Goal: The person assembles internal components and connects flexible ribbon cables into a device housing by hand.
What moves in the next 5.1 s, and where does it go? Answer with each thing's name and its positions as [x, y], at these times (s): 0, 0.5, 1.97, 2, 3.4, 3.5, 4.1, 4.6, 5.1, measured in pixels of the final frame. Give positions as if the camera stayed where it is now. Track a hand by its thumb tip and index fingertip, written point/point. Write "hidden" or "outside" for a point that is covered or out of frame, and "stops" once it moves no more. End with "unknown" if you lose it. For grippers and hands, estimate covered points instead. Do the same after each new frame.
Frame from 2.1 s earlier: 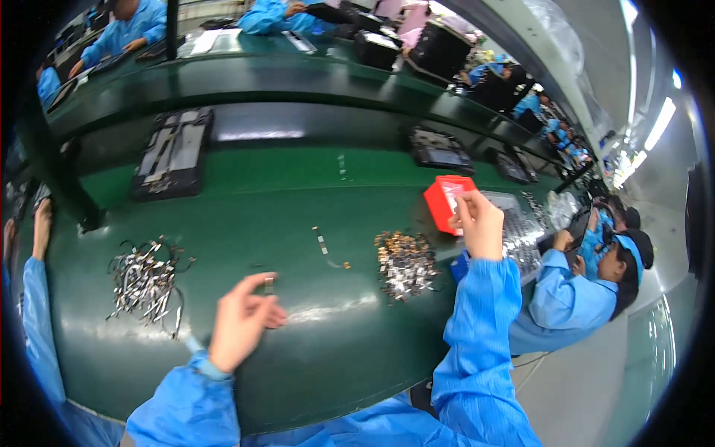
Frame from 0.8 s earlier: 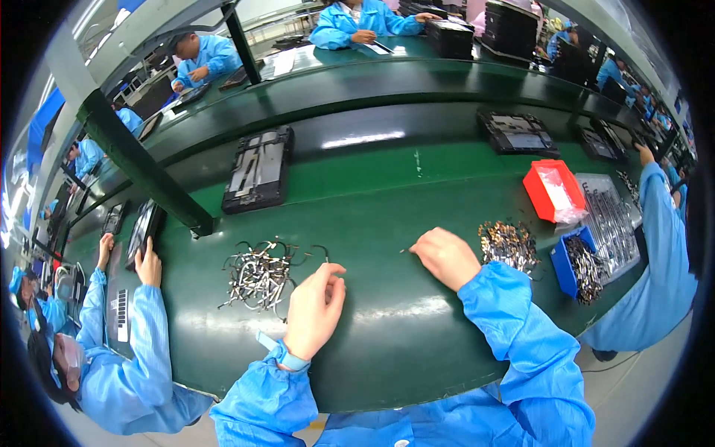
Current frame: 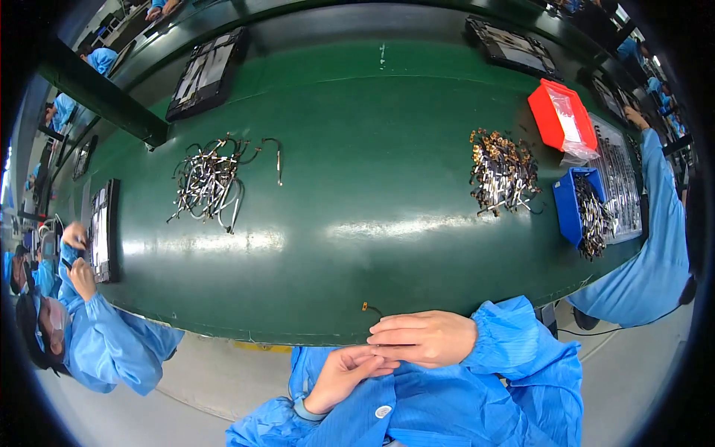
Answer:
black tablet housing with silver panel: [512, 47] [512, 47] [512, 47] [512, 47] [419, 137] [407, 195] [396, 224] stops
curved black ribbon cable: [378, 314] hidden [419, 267] [420, 268] [276, 256] [271, 266] [374, 302] [368, 283] [350, 245]
left hand: [378, 358]/[391, 349] [396, 354]/[399, 351] [395, 298]/[408, 296] [395, 299]/[409, 297] [284, 311]/[300, 296] [283, 311]/[296, 296] [361, 346]/[375, 340] [356, 338]/[362, 322] [330, 291]/[325, 273]
right hand: [403, 358]/[373, 352] [406, 362]/[405, 347] [578, 131]/[580, 125] [579, 132]/[581, 125] [441, 50]/[426, 54] [411, 106]/[397, 104] [439, 295]/[465, 233] [384, 305]/[355, 292] [348, 252]/[345, 228]

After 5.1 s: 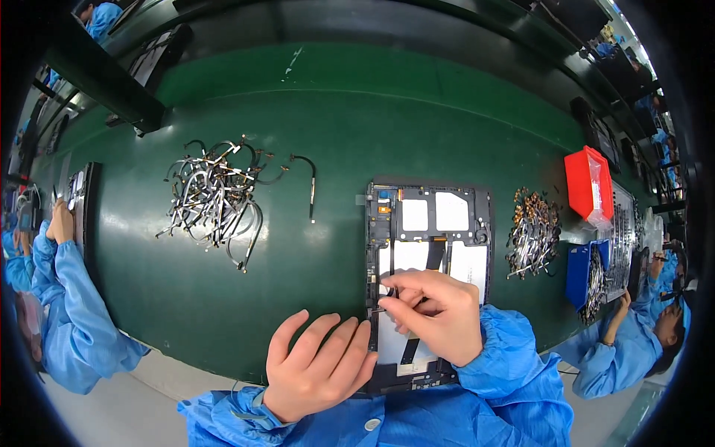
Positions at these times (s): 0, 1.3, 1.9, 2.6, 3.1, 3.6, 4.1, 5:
black tablet housing with silver panel: [428, 282] [428, 282] [428, 282] [428, 282] [428, 282] [420, 281] [460, 234] [305, 28]
black tablet housing with silver panel: [600, 134] [600, 134] [600, 134] [600, 134] [600, 134] [600, 134] [600, 134] [549, 118]
curved black ribbon cable: [388, 302] [401, 308] [401, 296] [396, 294] [394, 296] [385, 296] hidden hidden
left hand: [365, 349]/[360, 330] [402, 348]/[398, 347] [410, 345]/[390, 341] [411, 343]/[390, 343] [406, 336]/[387, 339] [400, 372]/[382, 334] [339, 268]/[333, 239] [307, 205]/[306, 186]
right hand: [385, 309]/[384, 283] [404, 301]/[396, 274] [407, 269]/[405, 253] [403, 266]/[402, 255] [413, 300]/[406, 271] [484, 308]/[492, 266] [523, 268]/[544, 209] [577, 110]/[579, 103]

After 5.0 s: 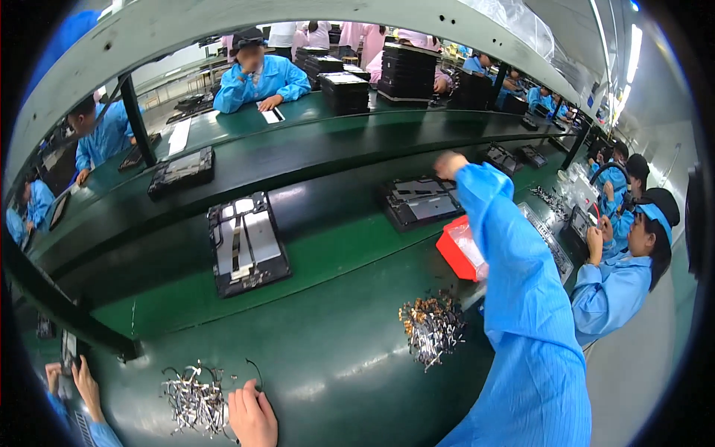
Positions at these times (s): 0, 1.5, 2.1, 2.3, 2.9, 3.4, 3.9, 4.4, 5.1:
black tablet housing with silver panel: [425, 201] [358, 406] stops
curved black ribbon cable: [259, 375] [328, 443] [327, 427] [328, 429] [328, 428] [327, 428] [330, 425] [331, 419] [328, 412]
left hand: [261, 394]/[253, 383] outside outside outside/[318, 443] outside/[317, 436] outside/[361, 442] outside/[357, 430] [376, 446]/[350, 432] [377, 446]/[346, 433]
right hand: [440, 179]/[439, 171] [343, 354]/[327, 342] [339, 419]/[328, 414] [337, 419]/[328, 414] [333, 419]/[325, 415] [331, 420]/[323, 415] [332, 416]/[323, 409] [329, 405]/[320, 400] [323, 397]/[320, 391]

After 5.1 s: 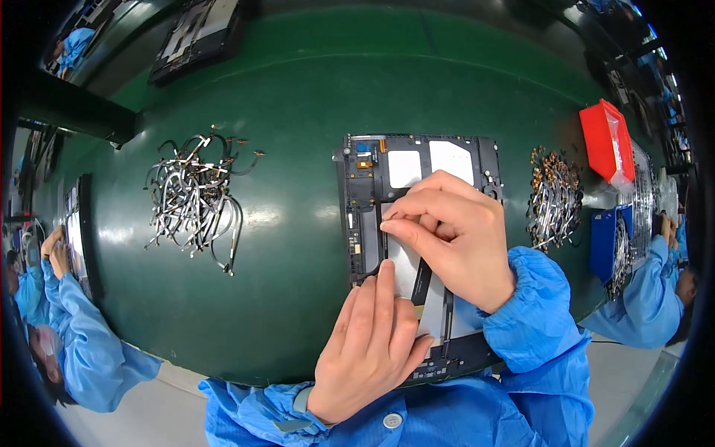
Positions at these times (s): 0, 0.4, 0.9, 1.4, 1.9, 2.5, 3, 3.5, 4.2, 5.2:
black tablet housing with silver panel: [422, 255] [422, 255] [422, 255] [427, 260] [439, 30] outside stops
curved black ribbon cable: hidden hidden hidden hidden hidden hidden [278, 159] [400, 189] [399, 250] [403, 229]
left hand: [422, 331]/[395, 298] [422, 330]/[392, 300] [430, 335]/[398, 296] [394, 362]/[365, 307] [264, 178]/[263, 148] [261, 179]/[261, 168] [271, 157]/[261, 151] [355, 250]/[378, 236] [381, 286]/[399, 248] [375, 279]/[397, 255]
right hand: [392, 225]/[393, 213] [391, 225]/[393, 213] [413, 262]/[397, 221] [489, 282]/[501, 232] [503, 44]/[508, 9] outside [379, 221]/[362, 182] [395, 211]/[396, 209] [427, 257]/[428, 238] [625, 138]/[625, 139]

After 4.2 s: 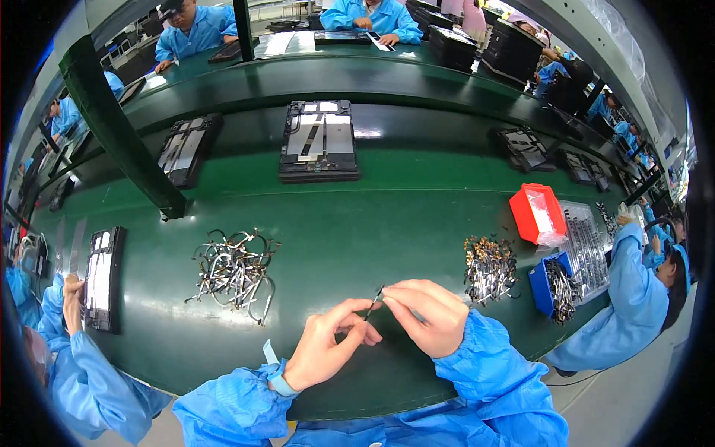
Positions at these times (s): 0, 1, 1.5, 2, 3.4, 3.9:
black tablet housing with silver panel: [522, 148] [522, 148] [522, 148] [505, 142] [401, 304] [386, 309]
curved black ribbon cable: [374, 302] [378, 299] [433, 275] hidden hidden [400, 352]
left hand: [365, 327]/[375, 305] [361, 332]/[375, 316] [406, 329]/[431, 282] unknown
right hand: [390, 303]/[388, 289] [551, 202]/[553, 203] [548, 161]/[551, 155] [531, 152]/[538, 155] [398, 233]/[397, 233] [436, 371]/[440, 320]

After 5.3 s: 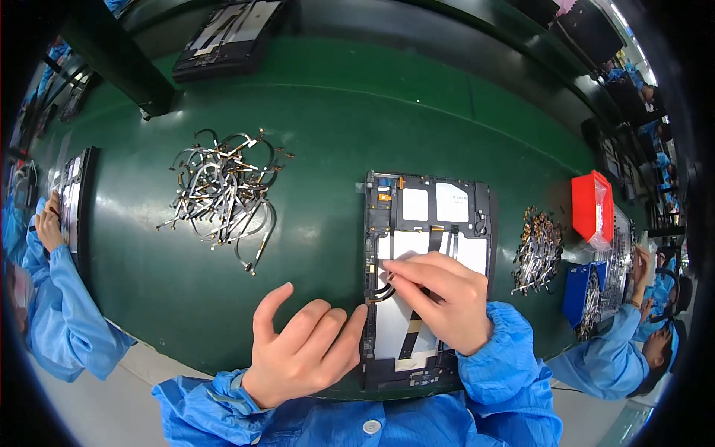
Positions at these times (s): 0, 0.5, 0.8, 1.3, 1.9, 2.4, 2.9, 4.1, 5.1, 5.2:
black tablet housing with silver panel: [427, 279] [427, 279] [427, 279] [427, 279] [427, 279] [427, 279] [427, 279] [419, 49] [388, 17] [388, 17]
curved black ribbon cable: [385, 295] [385, 297] [386, 298] [391, 290] [391, 276] [389, 271] [386, 279] hidden hidden hidden
curved black ribbon cable: hidden hidden hidden hidden hidden hidden hidden hidden [341, 207] [365, 193]
left hand: [338, 335]/[357, 314] [347, 322]/[359, 307] [361, 345]/[364, 336] [393, 335]/[390, 325] [393, 329]/[380, 323] [390, 330]/[380, 321] [367, 369]/[362, 342] [290, 164]/[290, 157] [323, 193]/[305, 154] [314, 179]/[323, 144]
right hand: [397, 281]/[391, 262] [396, 285]/[386, 267] [395, 286]/[385, 268] [402, 274]/[394, 255] [398, 255]/[398, 243] [401, 252]/[401, 233] [483, 299]/[490, 261] [448, 66]/[464, 46] [353, 218]/[343, 204] [371, 190]/[363, 182]

